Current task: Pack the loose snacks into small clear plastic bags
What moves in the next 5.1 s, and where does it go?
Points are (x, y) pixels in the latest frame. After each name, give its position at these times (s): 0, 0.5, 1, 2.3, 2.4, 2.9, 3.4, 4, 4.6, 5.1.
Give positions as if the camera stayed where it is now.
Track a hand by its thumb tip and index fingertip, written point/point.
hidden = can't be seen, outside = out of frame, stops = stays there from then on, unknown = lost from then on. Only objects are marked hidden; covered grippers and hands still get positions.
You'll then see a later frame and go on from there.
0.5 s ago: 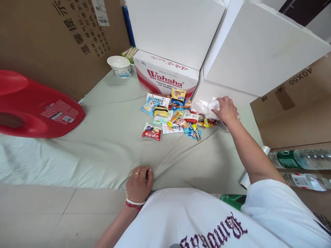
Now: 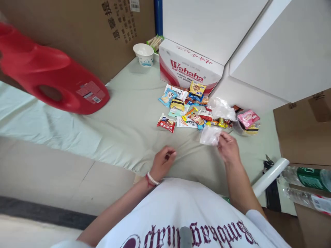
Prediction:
clear plastic wrap sheet: (210, 136) (197, 149) (193, 150) (174, 154) (175, 152) (186, 152) (183, 165) (185, 166) (184, 166) (178, 153)
left hand: (176, 153)/(175, 156) (192, 148)/(186, 149) (192, 150)/(185, 150) (159, 155)/(157, 161) (159, 160)/(157, 160) (180, 159)/(179, 159) (145, 156)/(143, 158) (165, 156)/(162, 160) (176, 154)/(172, 155) (149, 139)/(145, 137)
right hand: (217, 134)/(215, 132) (205, 153)/(205, 153) (198, 153)/(195, 151) (188, 154)/(189, 158) (186, 155)/(188, 159) (190, 158)/(188, 158) (200, 165)/(198, 167) (204, 167)/(202, 171) (184, 151)/(185, 147) (206, 147)/(205, 148)

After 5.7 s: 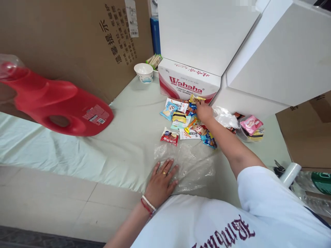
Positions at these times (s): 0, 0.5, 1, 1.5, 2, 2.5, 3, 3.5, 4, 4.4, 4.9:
clear plastic wrap sheet: (187, 165) (184, 171) (183, 173) (199, 194) (188, 187) (185, 185) (184, 186) (194, 177) (187, 161) (188, 164) (184, 169)
yellow snack packet with black stripe: (197, 100) (197, 107) (193, 130) (185, 169) (188, 168) (186, 176) (188, 170) (190, 164) (189, 168) (189, 167) (181, 164)
dark blue snack packet: (192, 107) (198, 117) (194, 104) (175, 155) (188, 162) (186, 168) (187, 172) (193, 170) (191, 162) (190, 160) (186, 163)
right hand: (197, 109)/(198, 105) (203, 119)/(202, 116) (197, 111)/(200, 105) (193, 164)/(189, 164) (195, 171)/(192, 160) (188, 174)/(181, 162) (193, 180)/(186, 166) (210, 180)/(205, 179) (200, 150)/(196, 146) (188, 148)/(186, 149) (190, 172)/(181, 169)

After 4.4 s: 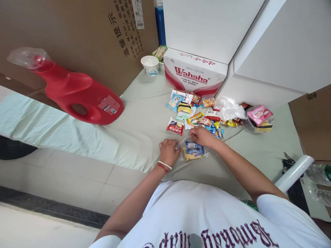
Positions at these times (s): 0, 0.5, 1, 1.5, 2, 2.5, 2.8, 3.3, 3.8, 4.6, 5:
clear plastic wrap sheet: (191, 149) (187, 152) (203, 151) (195, 147) (193, 146) (247, 141) (271, 122) (261, 123) (263, 123) (265, 124) (265, 124)
yellow snack packet with black stripe: (193, 154) (185, 151) (187, 149) (188, 147) (189, 146) (245, 142) (270, 122) (261, 123) (266, 124) stops
dark blue snack packet: (194, 148) (191, 150) (198, 149) (194, 147) (193, 146) (237, 136) hidden hidden hidden hidden hidden
clear plastic wrap sheet: hidden hidden hidden hidden hidden (230, 110) (230, 110) (230, 110) (231, 111) (204, 149) (202, 157)
left hand: (179, 147)/(178, 143) (171, 151)/(174, 150) (197, 151)/(199, 146) (194, 156)/(196, 150) (193, 151)/(192, 146) (194, 163)/(199, 159) (175, 162)/(178, 160) (176, 162)/(179, 161) (177, 162)/(179, 162) (200, 147)/(198, 148) (191, 149)/(193, 149)
right hand: (193, 137)/(190, 138) (194, 159)/(185, 157) (209, 150)/(208, 145) (198, 144)/(192, 144) (198, 148)/(194, 147) (252, 145)/(251, 139) (282, 123)/(276, 117) (267, 121)/(260, 116) (247, 111)/(243, 107) (215, 150)/(211, 149) (212, 158)/(208, 153)

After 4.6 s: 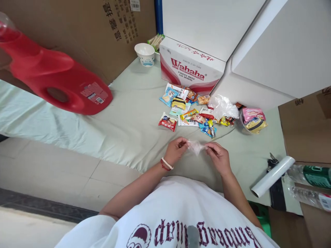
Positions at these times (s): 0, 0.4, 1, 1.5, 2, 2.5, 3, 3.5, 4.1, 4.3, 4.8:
clear plastic wrap sheet: (196, 147) (193, 154) (192, 150) (207, 157) (196, 137) (186, 139) (186, 148) (188, 146) (193, 143) (193, 143) (193, 148)
left hand: (192, 144)/(190, 145) (183, 146)/(185, 146) (189, 149)/(184, 144) (197, 154)/(197, 146) (188, 142)/(188, 146) (176, 141)/(180, 147) (167, 138)/(172, 144) (164, 134)/(169, 139) (178, 157)/(184, 145) (178, 156)/(180, 145) (167, 162)/(175, 160)
right hand: (206, 148)/(203, 147) (202, 156)/(199, 150) (202, 147)/(201, 148) (201, 153)/(198, 154) (194, 149)/(193, 148) (194, 150)/(193, 150) (199, 146)/(197, 145) (214, 141)/(214, 142) (211, 144)/(211, 146) (212, 146)/(212, 148) (219, 143)/(217, 140)

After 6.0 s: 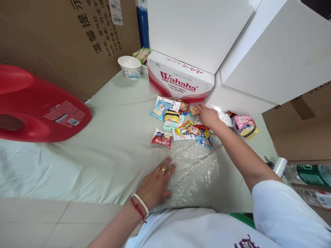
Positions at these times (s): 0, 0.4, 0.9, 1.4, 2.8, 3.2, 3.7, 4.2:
clear plastic wrap sheet: (193, 174) (192, 173) (192, 175) (190, 176) (190, 160) (193, 161) (192, 164) (187, 168)
small orange cracker packet: (194, 110) (203, 105) (186, 169) (189, 168) (189, 168) (189, 168) (189, 168) hidden
light blue snack packet: (204, 139) (204, 139) (204, 139) (204, 139) (204, 139) (202, 138) (210, 124) (188, 167)
left hand: (167, 193)/(176, 167) (167, 196)/(176, 168) (167, 191)/(170, 167) (167, 205)/(170, 201) (162, 165)/(164, 163) (171, 169)/(176, 160) (171, 172)/(174, 169) (175, 199)/(185, 197)
right hand: (201, 116)/(197, 109) (203, 111)/(204, 104) (189, 179)/(184, 171) (211, 199)/(206, 196) (204, 134)/(200, 134) (206, 138)/(200, 131) (218, 126)/(213, 123) (191, 159)/(186, 161)

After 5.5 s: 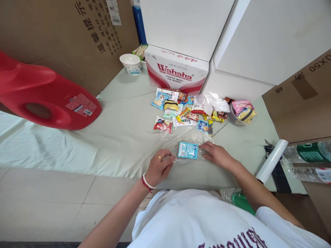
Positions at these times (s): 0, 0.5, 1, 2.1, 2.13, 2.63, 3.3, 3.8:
clear plastic wrap sheet: (186, 146) (189, 145) (186, 145) (191, 144) (192, 144) (193, 142) (182, 142) (238, 125)
small orange cracker packet: hidden hidden (188, 153) hidden hidden hidden hidden (237, 130)
light blue snack packet: (188, 150) (188, 150) (185, 146) (185, 146) (186, 146) (188, 143) (182, 141) (238, 121)
left hand: (170, 160)/(175, 161) (171, 156)/(174, 157) (169, 144)/(164, 134) (176, 145)/(176, 148) (179, 145)/(179, 147) (188, 149)/(190, 145) (176, 147)/(179, 146) (156, 160)/(160, 157)
right hand: (204, 155)/(199, 150) (216, 150)/(215, 150) (192, 129)/(189, 123) (190, 159)/(180, 158) (190, 159)/(180, 158) (204, 139)/(204, 138) (180, 157)/(179, 142) (250, 123)/(247, 120)

